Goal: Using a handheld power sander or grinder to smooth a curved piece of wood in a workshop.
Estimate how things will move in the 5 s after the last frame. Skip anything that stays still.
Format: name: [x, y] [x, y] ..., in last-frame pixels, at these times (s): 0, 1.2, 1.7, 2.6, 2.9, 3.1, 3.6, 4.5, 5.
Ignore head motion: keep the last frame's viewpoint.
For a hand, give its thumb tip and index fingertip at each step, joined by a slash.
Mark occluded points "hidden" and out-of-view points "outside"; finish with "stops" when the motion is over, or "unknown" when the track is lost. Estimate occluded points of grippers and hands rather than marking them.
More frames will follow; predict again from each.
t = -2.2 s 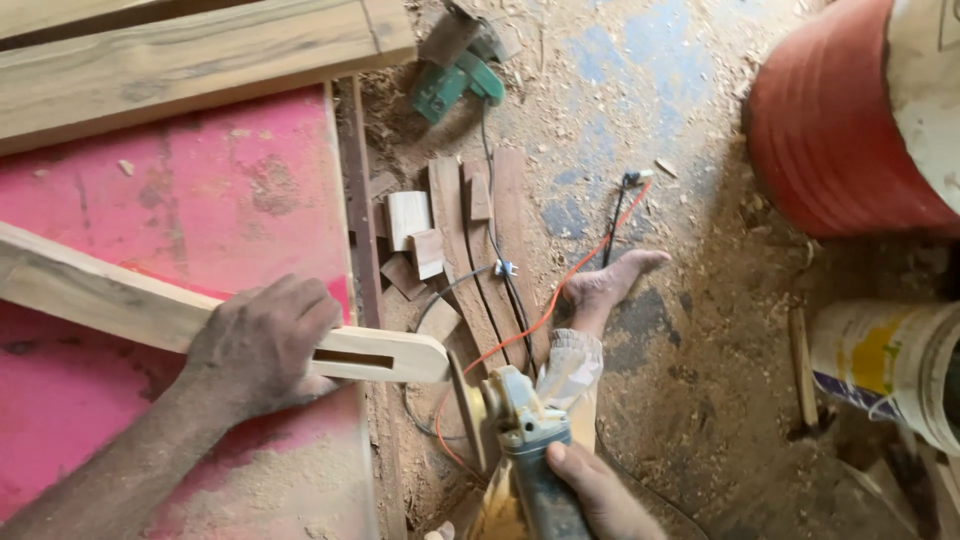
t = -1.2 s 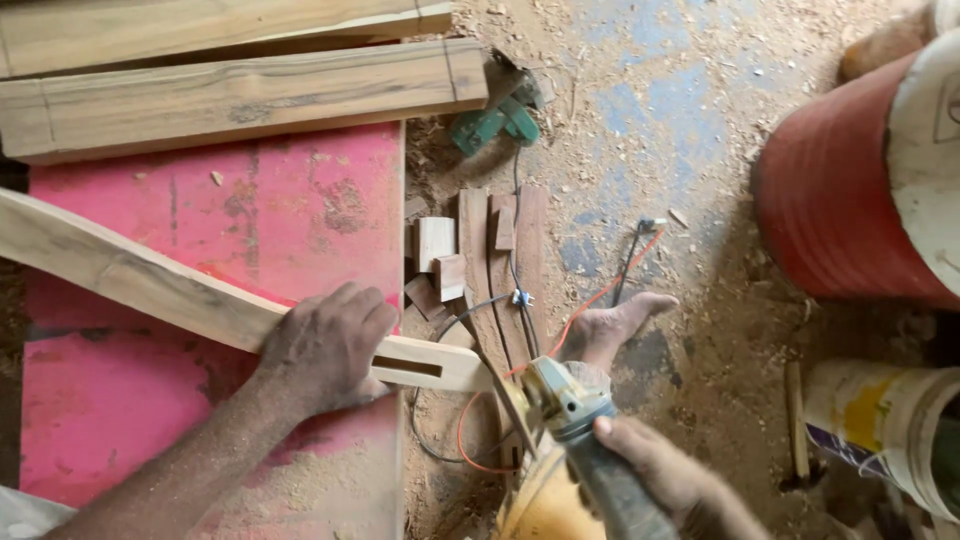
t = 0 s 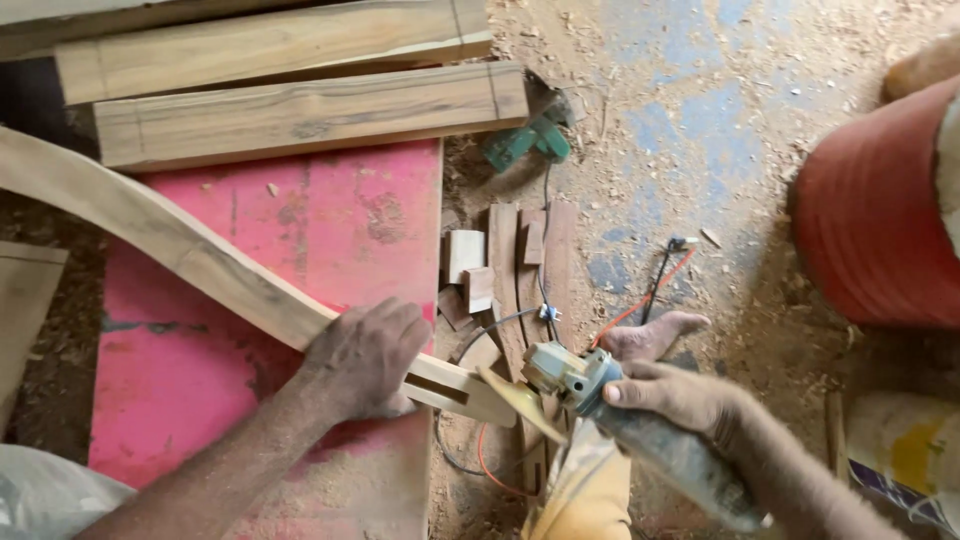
curved wooden piece with slot: [210, 266] [209, 323] [202, 315] [232, 341] [228, 347] [205, 342] [199, 342] [234, 327] [220, 298]
angle grinder with yellow sanding disc: [630, 417] [572, 496] [560, 484] [560, 471] [553, 459] [554, 458] [545, 461] [559, 482] [600, 495]
left hand: [412, 352]/[405, 342] [430, 357]/[389, 326] [435, 353]/[395, 321] [443, 356]/[400, 316] [446, 356]/[403, 313] [425, 346]/[395, 312] [417, 349]/[399, 308] [414, 354]/[406, 329] [402, 387]/[404, 349]
right hand: [609, 380]/[583, 395] [599, 480]/[549, 487] [586, 464]/[532, 472] [590, 441]/[541, 444] [578, 430]/[530, 438] [579, 430]/[530, 438] [578, 436]/[524, 434] [581, 468]/[529, 480] [621, 478]/[584, 483]

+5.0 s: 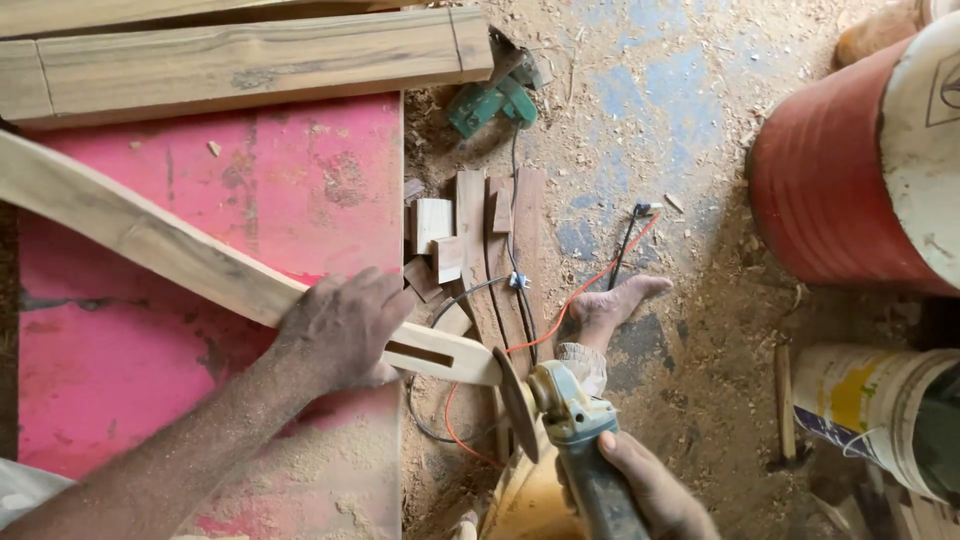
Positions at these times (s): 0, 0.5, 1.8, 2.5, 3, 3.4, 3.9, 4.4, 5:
curved wooden piece with slot: [180, 252] [181, 245] [146, 300] [127, 304] [87, 293] [184, 308] [178, 314] [170, 316] [114, 303]
angle grinder with yellow sanding disc: [588, 450] [622, 395] [611, 442] [584, 439] [530, 441] [663, 454] [584, 442] [564, 456] [458, 428]
left hand: [386, 350]/[388, 310] [383, 368]/[390, 313] [273, 368]/[294, 284] [246, 355]/[274, 292] [243, 353]/[267, 293] [206, 346]/[239, 273] [178, 342]/[222, 277] [180, 355]/[221, 284] [180, 339]/[216, 286]
right hand: [610, 431]/[571, 440] [617, 369]/[592, 388] [597, 469]/[599, 431] [565, 472]/[587, 428] [518, 508]/[568, 392] [638, 493]/[661, 457] [563, 473]/[582, 427] [535, 509]/[591, 411] [431, 493]/[495, 395]

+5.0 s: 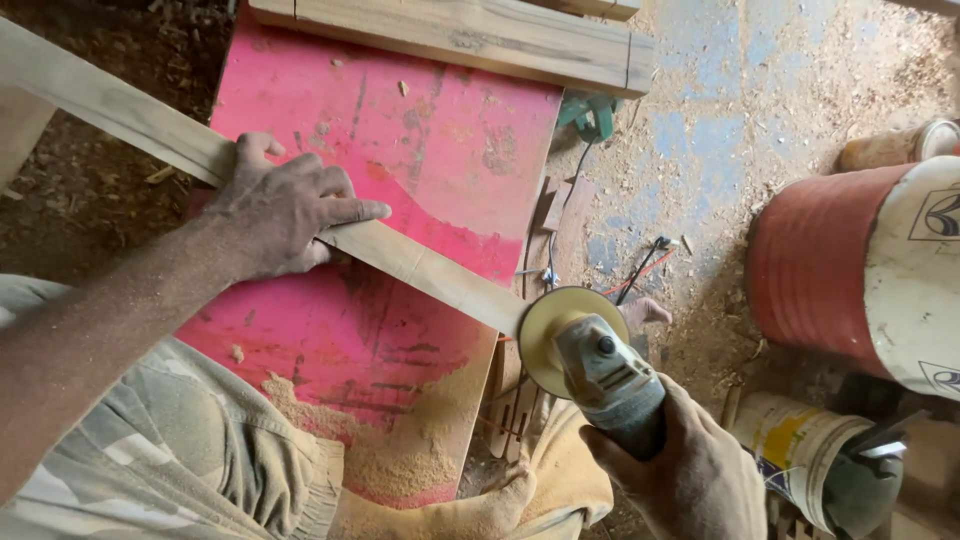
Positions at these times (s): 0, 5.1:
curved wooden piece with slot: [285, 202] [108, 222]
left hand: [328, 253]/[380, 213] [23, 180]/[32, 184]

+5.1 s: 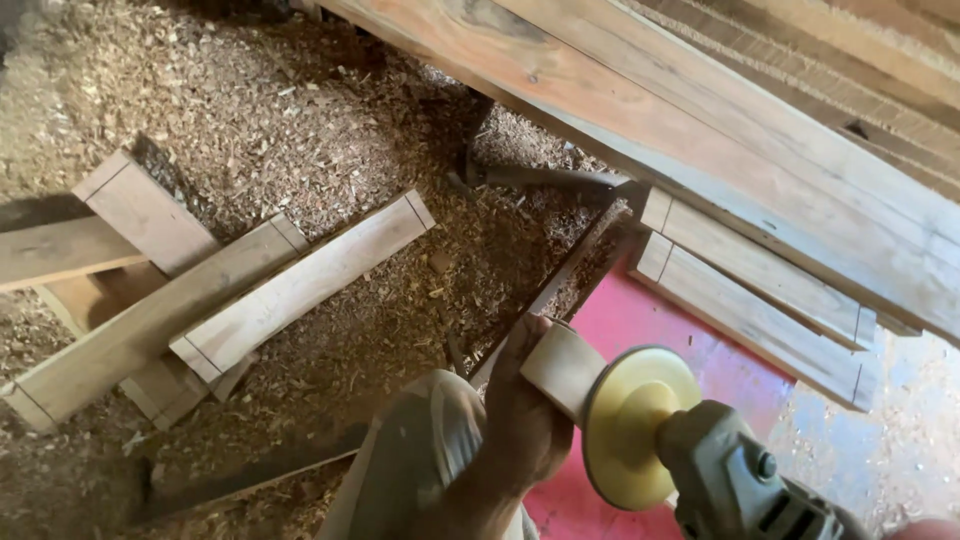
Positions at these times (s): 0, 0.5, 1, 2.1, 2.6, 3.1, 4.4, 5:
curved wooden piece with slot: [578, 375] [597, 391] [625, 422] [666, 459] [684, 493] [593, 418] [611, 446] [610, 448]
angle grinder with yellow sanding disc: hidden hidden [705, 529] hidden [640, 508] outside outside outside
left hand: [535, 329]/[550, 338] [531, 326]/[556, 332] [529, 329]/[546, 325] [513, 316]/[535, 317] [499, 327]/[524, 322] [505, 320]/[526, 329] [479, 305]/[503, 329] [478, 307]/[500, 331]

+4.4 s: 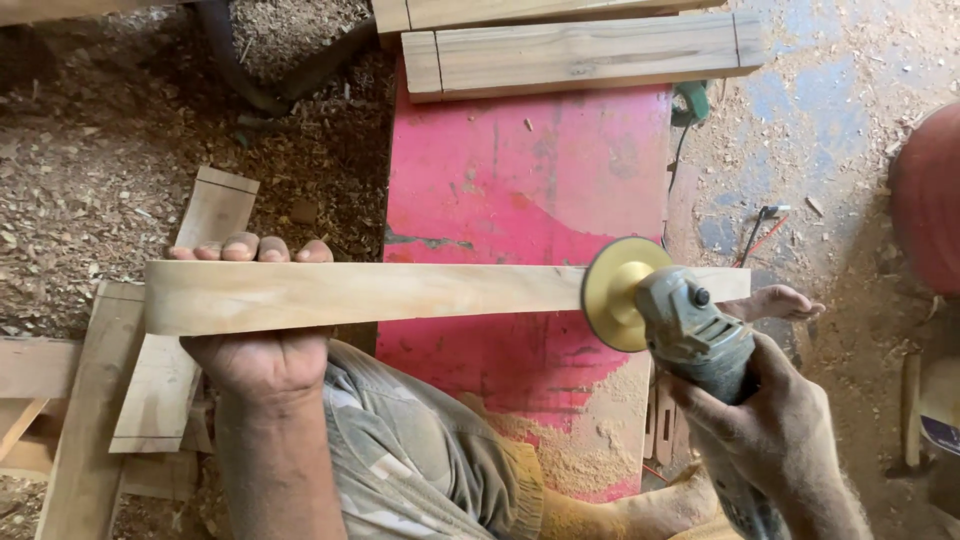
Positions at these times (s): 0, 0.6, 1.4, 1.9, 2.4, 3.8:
curved wooden piece with slot: [450, 289] [454, 291] [504, 289] [449, 291] [455, 291] [451, 238]
angle grinder with yellow sanding disc: [698, 348] [703, 352] [512, 365] [608, 357] [692, 357] [727, 321]
left hand: [170, 265]/[205, 271] [172, 267]/[204, 275] [167, 271]/[209, 285] [170, 272]/[207, 277] [162, 284]/[200, 294] [180, 142]/[184, 151]
right hand: [673, 380]/[719, 344] [682, 385]/[721, 349] [503, 432]/[542, 326] [581, 406]/[616, 339] [663, 388]/[704, 354] [707, 359]/[753, 326]

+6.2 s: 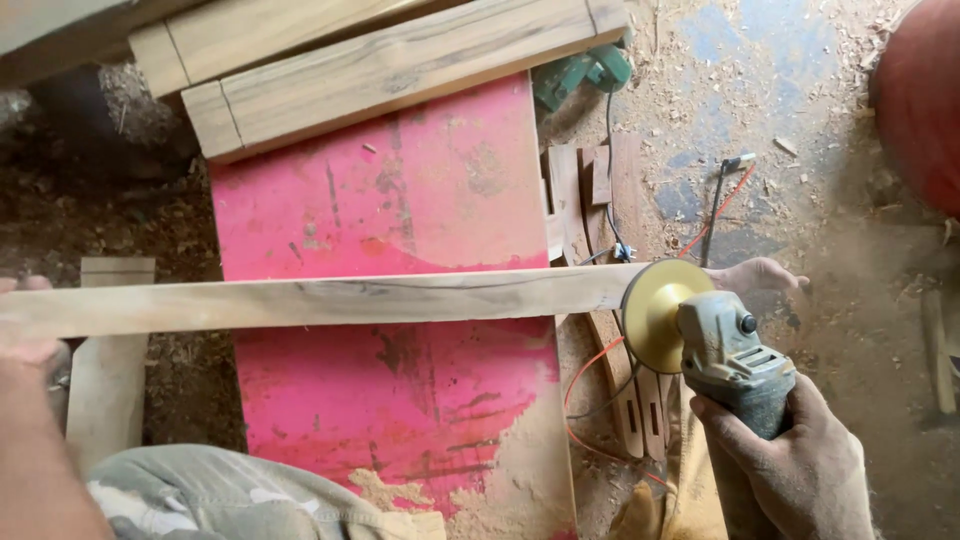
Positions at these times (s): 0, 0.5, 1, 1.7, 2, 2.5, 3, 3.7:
curved wooden piece with slot: [330, 301] [345, 297] [368, 290] [361, 295] [368, 293] [372, 294] [377, 295] [357, 292]
angle grinder with yellow sanding disc: [738, 375] [802, 373] [778, 341] [683, 344] [571, 364] [751, 343] [768, 333] [511, 344]
right hand: [706, 404]/[749, 374] [778, 388]/[807, 384] [751, 359]/[785, 336] [656, 388]/[691, 335] [570, 419]/[603, 330] [723, 371]/[762, 341] [747, 357]/[776, 331] [521, 405]/[555, 298]

